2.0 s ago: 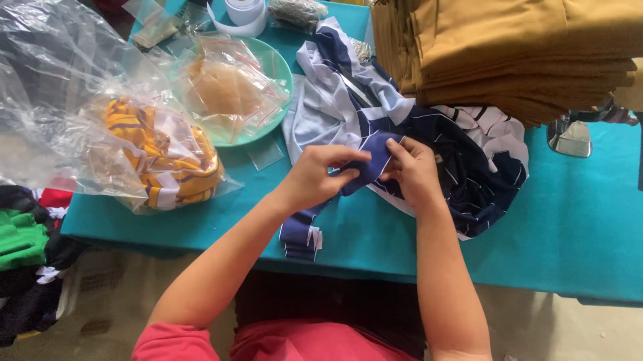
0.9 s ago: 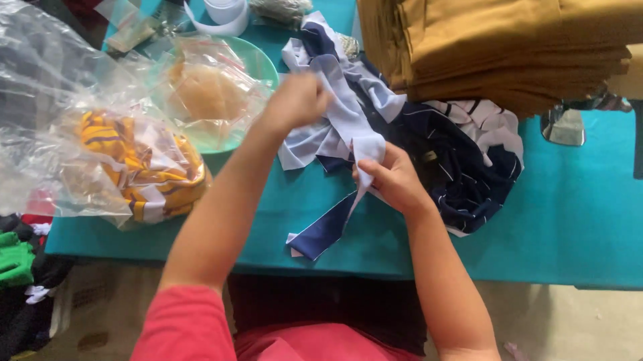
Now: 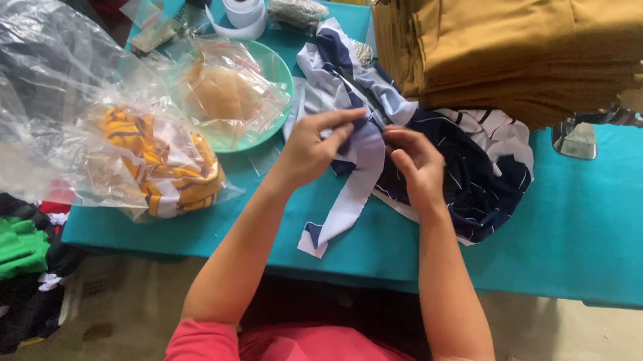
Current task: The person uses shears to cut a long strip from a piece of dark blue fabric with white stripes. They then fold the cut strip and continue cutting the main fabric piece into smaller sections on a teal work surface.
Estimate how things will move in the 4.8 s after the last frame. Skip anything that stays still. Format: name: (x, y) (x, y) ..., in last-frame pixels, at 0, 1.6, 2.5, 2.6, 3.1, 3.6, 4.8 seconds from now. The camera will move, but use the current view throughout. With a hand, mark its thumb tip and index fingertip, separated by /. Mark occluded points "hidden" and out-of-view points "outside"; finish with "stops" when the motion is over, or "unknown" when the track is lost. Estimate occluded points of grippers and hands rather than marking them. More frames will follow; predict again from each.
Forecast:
navy fabric strip with white edge: (364, 165) (350, 245) (342, 126) (322, 147) (333, 146) (332, 151) (332, 163)
left hand: (351, 125)/(367, 107) (357, 220)/(351, 201) (310, 6)/(299, 29) (310, 26)/(298, 49) (365, 214)/(352, 212) (353, 232)/(353, 231) (356, 234)/(351, 226)
right hand: (388, 153)/(389, 133) (341, 260)/(333, 231) (351, 209)/(344, 207) (353, 199)/(351, 209) (373, 191)/(369, 197) (377, 210)/(376, 195) (366, 240)/(377, 214)

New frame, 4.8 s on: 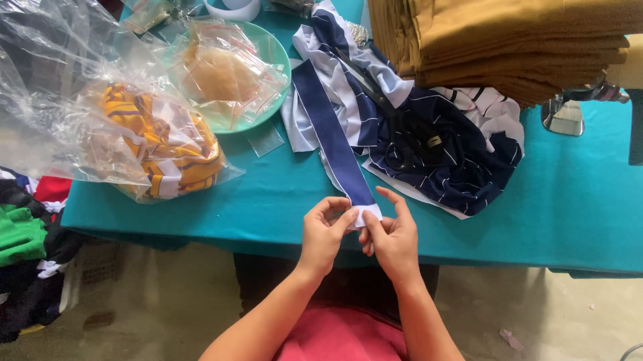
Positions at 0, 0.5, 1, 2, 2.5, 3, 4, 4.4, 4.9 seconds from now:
navy fabric strip with white edge: (332, 140) (335, 152) (342, 172) (392, 191) (369, 182) (360, 187) (362, 218) (381, 266) (370, 250)
left hand: (357, 209)/(351, 202) (361, 221)/(343, 212) (379, 242)/(357, 242) (319, 124)/(312, 118) (265, 125)/(267, 136) (393, 204)/(386, 208) (325, 192)/(345, 167) (378, 251)/(410, 242) (337, 229)/(356, 216)
right hand: (367, 214)/(377, 189) (378, 225)/(361, 228) (396, 238)/(373, 234) (483, 237)/(468, 239) (469, 216)/(455, 235) (393, 206)/(382, 230) (388, 237)/(387, 259) (373, 280)/(367, 234) (364, 257)/(353, 251)

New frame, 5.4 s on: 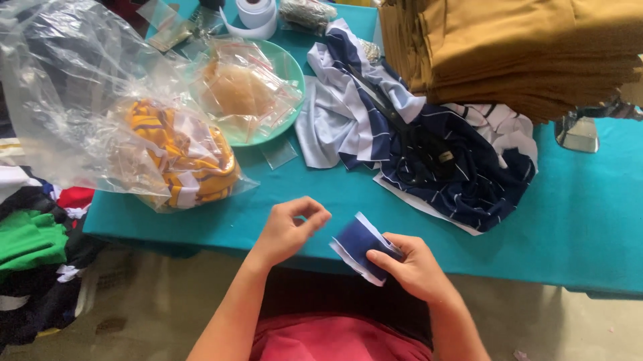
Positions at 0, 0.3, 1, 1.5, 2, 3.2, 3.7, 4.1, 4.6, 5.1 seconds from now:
navy fabric strip with white edge: (362, 247) (355, 196) hidden hidden hidden hidden hidden hidden hidden hidden
large navy fabric with white stripes: (432, 148) (432, 148) (432, 148) (432, 148) (422, 127) (410, 143) (416, 144) (406, 151) (406, 166) (391, 173)
large black shears: (405, 129) (405, 129) (405, 129) (406, 132) (406, 127) (489, 131) stops
left hand: (329, 214)/(327, 221) (307, 202)/(302, 223) (311, 204)/(301, 227) (362, 184)/(357, 187) (373, 145)/(362, 147) (403, 188)/(400, 191) (361, 99)/(366, 96) (390, 198)/(356, 209) (388, 205)/(381, 214) (352, 85)/(354, 92)
right hand: (368, 253)/(370, 261) (354, 187)/(367, 200) (389, 146)/(393, 128) (408, 161)/(421, 138) (408, 164)/(421, 135) (488, 163)/(489, 149) (404, 207)/(419, 175) (443, 192)/(427, 208) (403, 280)/(386, 257) (432, 198)/(429, 198)

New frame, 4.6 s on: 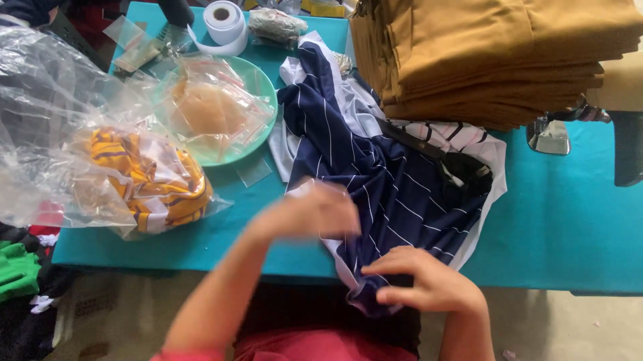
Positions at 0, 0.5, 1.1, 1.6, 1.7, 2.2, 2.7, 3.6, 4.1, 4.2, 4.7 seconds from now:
large navy fabric with white stripes: (377, 180) (369, 184) (372, 172) (361, 167) (364, 166) (373, 172) (375, 175) (371, 172) (361, 173) (360, 169) (377, 172)
large black shears: (440, 157) (440, 157) (440, 157) (440, 157) (440, 157) (442, 150) (449, 147) (474, 195) (498, 198) (504, 197) (494, 202)
left hand: (357, 224)/(352, 232) (324, 98)/(328, 104) (363, 149)/(344, 146) (270, 134)/(271, 118) (297, 136)/(293, 120) (366, 184)/(362, 153) (365, 183)/(362, 151) (362, 184)/(360, 155) (350, 86)/(343, 84) (341, 56)/(341, 69) (352, 157)/(332, 154)
right hand: (376, 298)/(361, 274) (406, 210)/(404, 210) (410, 208)/(409, 207) (373, 232)/(369, 220) (369, 240)/(364, 225) (419, 161)/(430, 142) (425, 148)/(424, 129) (455, 196)/(470, 185) (452, 204)/(469, 182) (458, 204)/(468, 179) (453, 203)/(470, 175)

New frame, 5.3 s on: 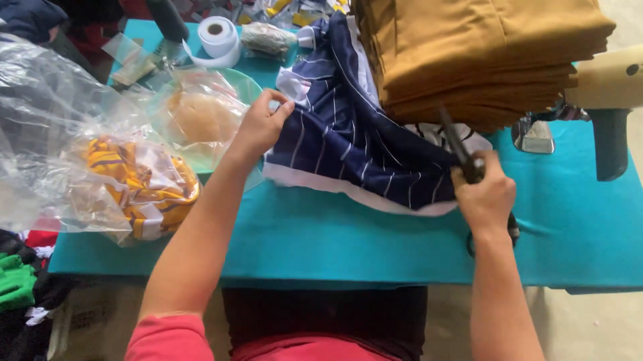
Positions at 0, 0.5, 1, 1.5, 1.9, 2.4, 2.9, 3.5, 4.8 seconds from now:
large navy fabric with white stripes: (357, 140) (351, 131) (335, 146) (333, 137) (338, 142) (338, 147) (342, 149) (338, 141) (342, 144)
large black shears: (469, 168) (415, 196) (414, 195) (414, 195) (415, 196) (413, 197) (414, 197) (412, 196) (276, 197)
left hand: (290, 104)/(286, 103) (287, 178)/(308, 169) (285, 196)/(301, 185) (289, 202)/(300, 187) (290, 199)/(299, 186) (293, 201)/(299, 187) (294, 201)/(300, 187) (290, 200)/(297, 177) (270, 176)/(276, 207)
right hand: (458, 171)/(472, 159) (402, 199)/(420, 188) (407, 201)/(422, 189) (406, 199)/(423, 190) (407, 203)/(421, 190) (407, 204)/(421, 191) (406, 199)/(420, 192) (409, 204)/(420, 194) (276, 207)/(271, 185)

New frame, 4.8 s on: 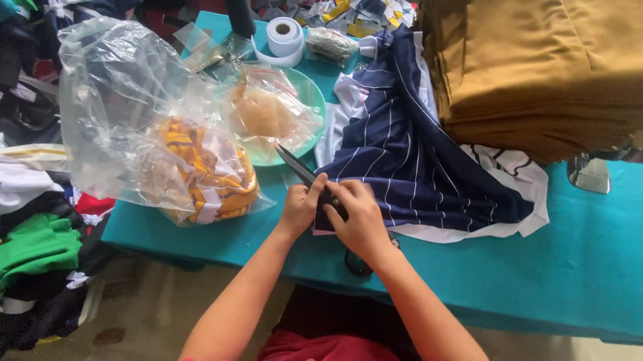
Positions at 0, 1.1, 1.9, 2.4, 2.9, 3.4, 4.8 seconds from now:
large navy fabric with white stripes: (402, 155) (403, 155) (398, 155) (414, 132) (414, 153) (424, 150) (410, 157)
large black shears: (330, 199) (339, 216) (460, 185) (534, 136) (491, 183) (475, 177) (472, 233)
left hand: (322, 178)/(323, 209) (315, 203)/(340, 195) (344, 198)/(350, 189) (375, 172)/(395, 164) (383, 211)/(390, 184) (382, 220)/(382, 173) (367, 220)/(388, 217)
right hand: (328, 208)/(327, 187) (342, 275)/(365, 215) (447, 225)/(481, 201) (526, 183)/(557, 156) (465, 207)/(503, 191) (463, 210)/(495, 192) (461, 274)/(457, 248)

